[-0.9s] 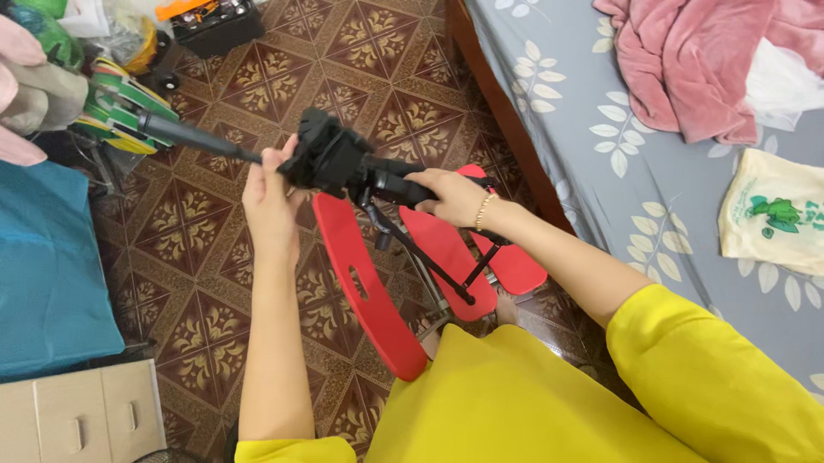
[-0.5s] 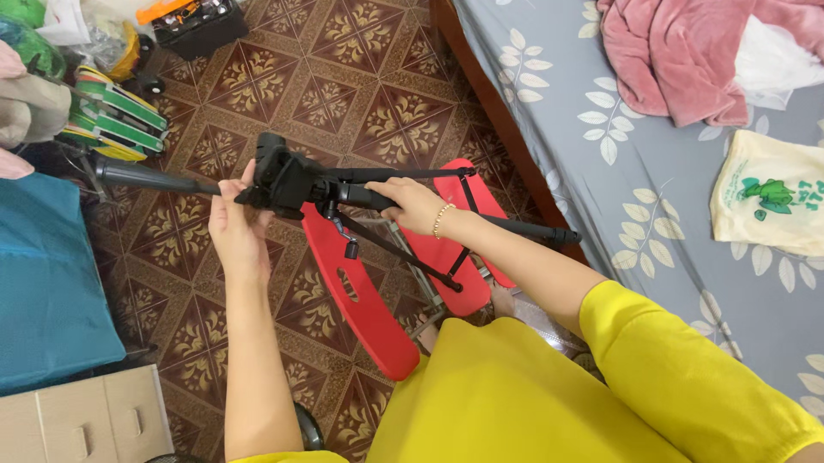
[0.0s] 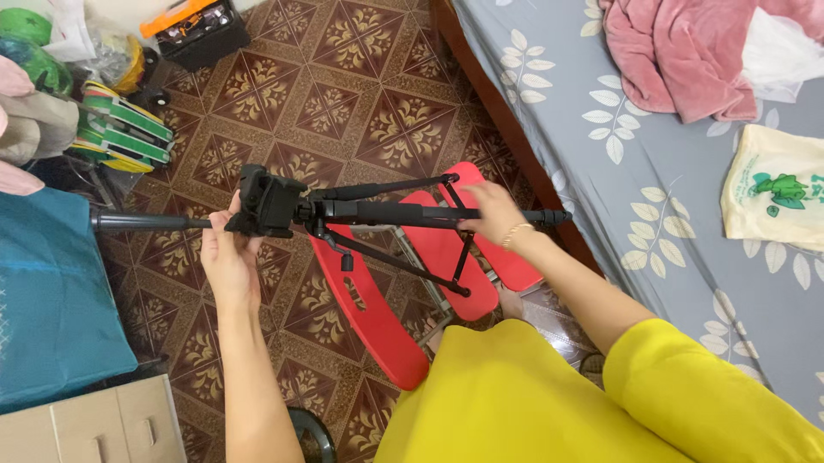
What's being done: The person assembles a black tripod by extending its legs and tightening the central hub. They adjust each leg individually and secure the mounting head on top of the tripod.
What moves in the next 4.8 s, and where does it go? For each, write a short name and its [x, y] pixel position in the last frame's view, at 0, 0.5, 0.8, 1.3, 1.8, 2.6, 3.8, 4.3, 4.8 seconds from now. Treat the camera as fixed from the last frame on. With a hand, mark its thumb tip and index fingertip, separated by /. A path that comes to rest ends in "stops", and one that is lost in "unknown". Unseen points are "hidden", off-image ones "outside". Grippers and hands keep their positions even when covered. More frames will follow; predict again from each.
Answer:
black camera tripod: [332, 212] [327, 216] [325, 218] [363, 205] [409, 185] [466, 192] [392, 211] [363, 230] [347, 276]
left hand: [213, 215]/[233, 219] [206, 225]/[227, 224] [205, 225]/[226, 228] [268, 202]/[278, 186] [363, 177]/[366, 175] [445, 164]/[448, 170] [288, 216]/[298, 234] [253, 267]/[262, 287] [223, 295]/[235, 318]
right hand: [464, 227]/[463, 189] [506, 227]/[506, 216] [507, 229]/[508, 216] [427, 241]/[416, 193] [455, 216]/[457, 188] [482, 245]/[500, 226] [428, 264]/[444, 245] [411, 273]/[425, 255] [384, 319]/[390, 295]

